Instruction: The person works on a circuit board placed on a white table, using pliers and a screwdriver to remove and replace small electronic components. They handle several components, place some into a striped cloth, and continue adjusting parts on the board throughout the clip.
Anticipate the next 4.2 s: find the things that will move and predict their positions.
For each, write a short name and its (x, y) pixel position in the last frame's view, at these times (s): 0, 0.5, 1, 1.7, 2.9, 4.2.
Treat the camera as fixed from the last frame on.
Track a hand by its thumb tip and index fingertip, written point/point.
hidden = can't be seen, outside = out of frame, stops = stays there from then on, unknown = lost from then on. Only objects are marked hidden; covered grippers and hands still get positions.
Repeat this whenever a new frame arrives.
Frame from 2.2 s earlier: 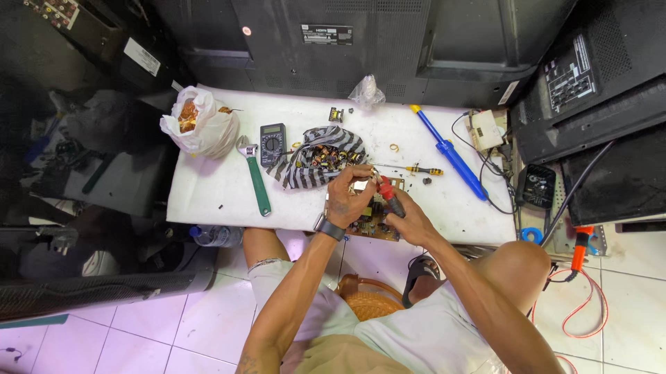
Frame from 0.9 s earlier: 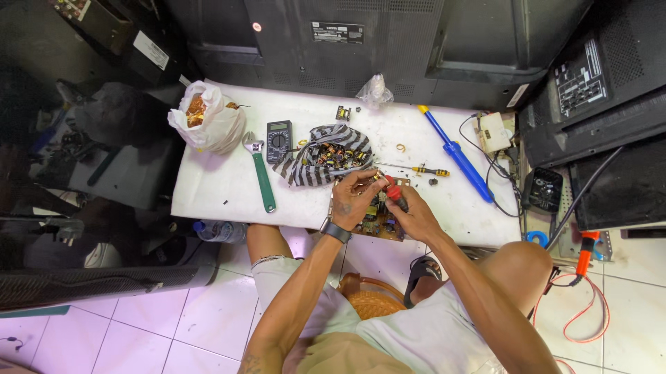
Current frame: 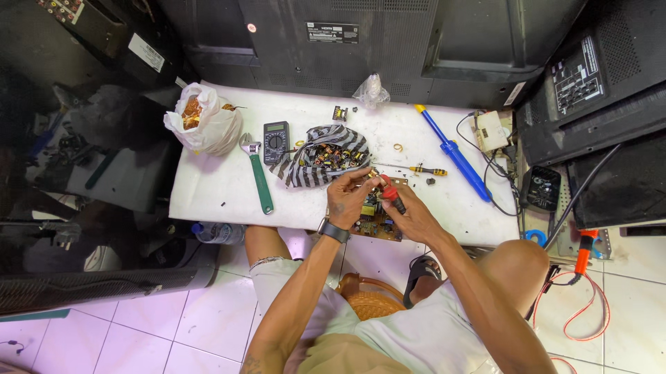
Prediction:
left hand: (375, 178)/(369, 169) (376, 182)/(369, 172) (373, 177)/(368, 171) (358, 168)/(368, 165) (371, 178)/(373, 170) (381, 188)/(376, 178)
right hand: (381, 205)/(381, 198) (385, 202)/(388, 196) (384, 197)/(392, 195) (387, 195)/(393, 190) (388, 195)/(399, 191) (391, 211)/(385, 199)

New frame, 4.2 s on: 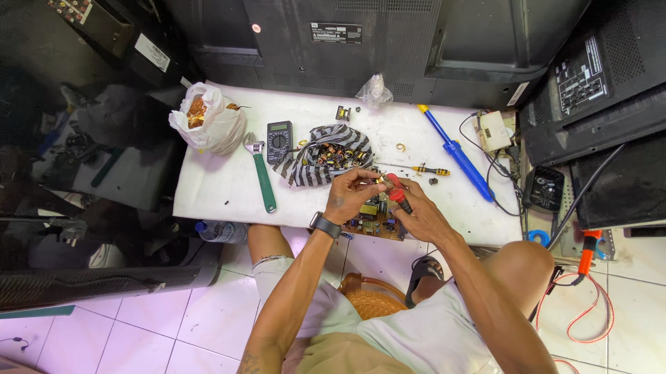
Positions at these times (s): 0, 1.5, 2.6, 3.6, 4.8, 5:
left hand: (383, 186)/(378, 177) (376, 185)/(374, 174) (368, 183)/(378, 187) (374, 182)/(384, 197) (372, 181)/(380, 181) (369, 181)/(379, 181)
right hand: (394, 210)/(387, 198) (390, 209)/(394, 189) (397, 207)/(399, 196) (392, 213)/(387, 181) (392, 214)/(389, 196) (392, 213)/(390, 199)

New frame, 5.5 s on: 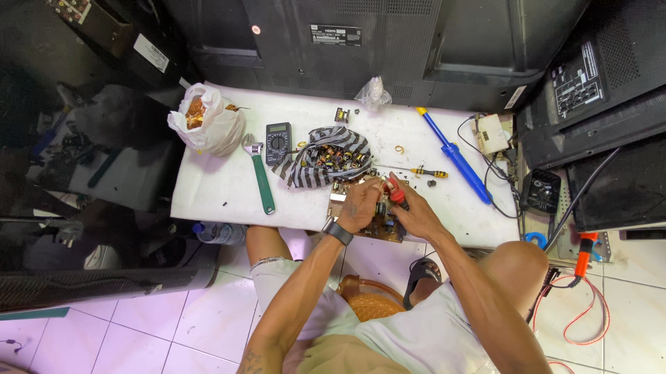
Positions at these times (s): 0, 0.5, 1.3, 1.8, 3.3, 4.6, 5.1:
red and black pliers: (398, 195) (427, 177) (469, 194) stops
small copper coil component: (383, 184) (367, 184) (386, 187) (392, 189) (392, 188) (386, 181) (401, 189)
left hand: (375, 181)/(379, 200) (359, 178)/(372, 193) (379, 184)/(380, 202) (384, 186)/(392, 199) (387, 191)/(388, 180) (381, 181)/(384, 173) (394, 193)/(399, 186)
right hand: (394, 209)/(391, 173) (424, 190)/(434, 168) (388, 189)/(384, 182) (397, 182)/(393, 186) (407, 186)/(401, 178) (405, 181)/(404, 180) (419, 175)/(419, 176)

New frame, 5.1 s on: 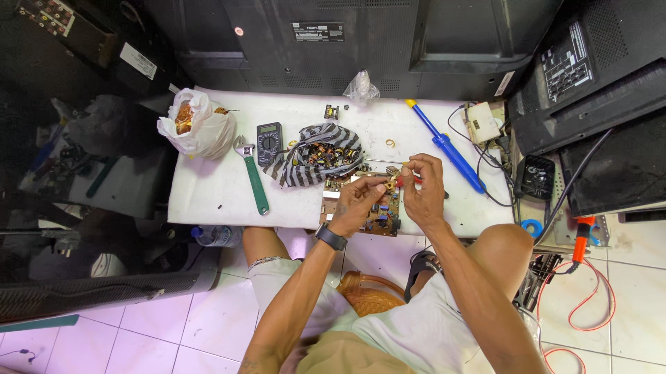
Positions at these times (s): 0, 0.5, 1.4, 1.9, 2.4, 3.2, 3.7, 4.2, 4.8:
small copper coil component: (390, 183) (381, 181) (383, 179) (381, 177) (379, 177) (383, 183) (378, 182) (373, 183) (382, 186)
left hand: (383, 187)/(388, 179) (371, 183)/(375, 171) (378, 180)/(382, 170) (376, 173)/(377, 166) (376, 176)/(382, 172) (377, 183)/(385, 176) (369, 182)/(382, 188) (369, 178)/(380, 197) (381, 189)/(382, 176)
right hand: (406, 168)/(407, 168) (392, 180)/(386, 171) (388, 178)/(389, 177) (389, 179)/(389, 183) (396, 176)/(395, 170) (390, 177)/(388, 170) (391, 176)/(387, 170) (381, 191)/(382, 185) (386, 186)/(390, 187)

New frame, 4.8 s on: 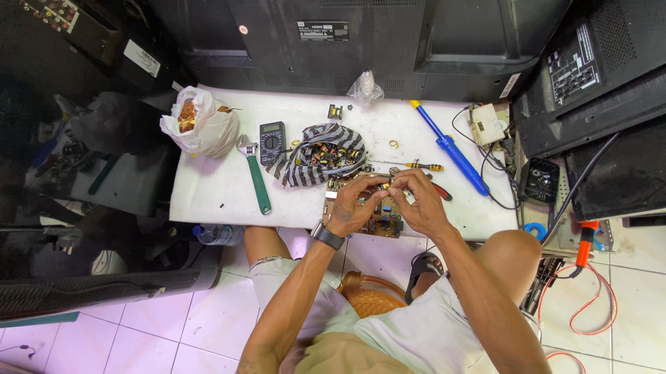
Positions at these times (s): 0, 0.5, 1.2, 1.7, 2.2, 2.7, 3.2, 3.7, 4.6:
small copper coil component: (386, 187) (357, 162) (387, 182) (390, 185) (386, 191) (379, 189) (377, 189) (379, 188) (387, 187)
left hand: (385, 190)/(386, 177) (351, 163)/(358, 158) (382, 185)/(382, 174) (383, 190)/(390, 184) (380, 194)/(388, 190) (382, 196)/(375, 181) (373, 191)/(373, 172) (375, 193)/(377, 174) (359, 176)/(361, 176)
right hand: (391, 188)/(394, 188) (397, 188)/(399, 187) (391, 182)/(390, 178) (397, 177)/(401, 182) (392, 181)/(392, 181) (405, 178)/(397, 172) (384, 195)/(401, 180) (382, 192)/(380, 187) (391, 191)/(396, 183)

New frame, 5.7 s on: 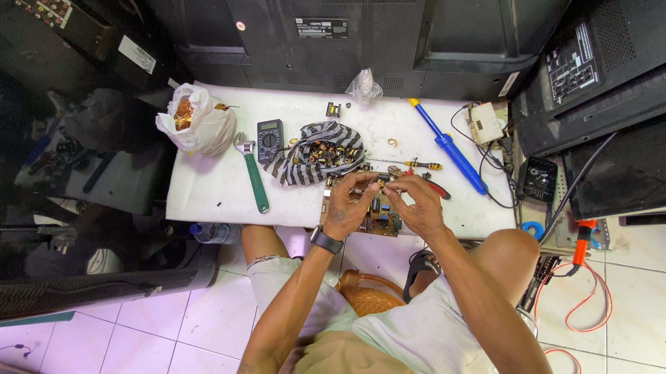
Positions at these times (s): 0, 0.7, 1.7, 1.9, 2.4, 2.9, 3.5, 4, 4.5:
left hand: (375, 182)/(377, 172) (376, 184)/(378, 177) (379, 190)/(380, 186) (380, 191)/(380, 186) (380, 194)/(384, 189) (379, 197)/(384, 194) (374, 195)/(371, 187) (374, 191)/(373, 179) (378, 195)/(377, 179)

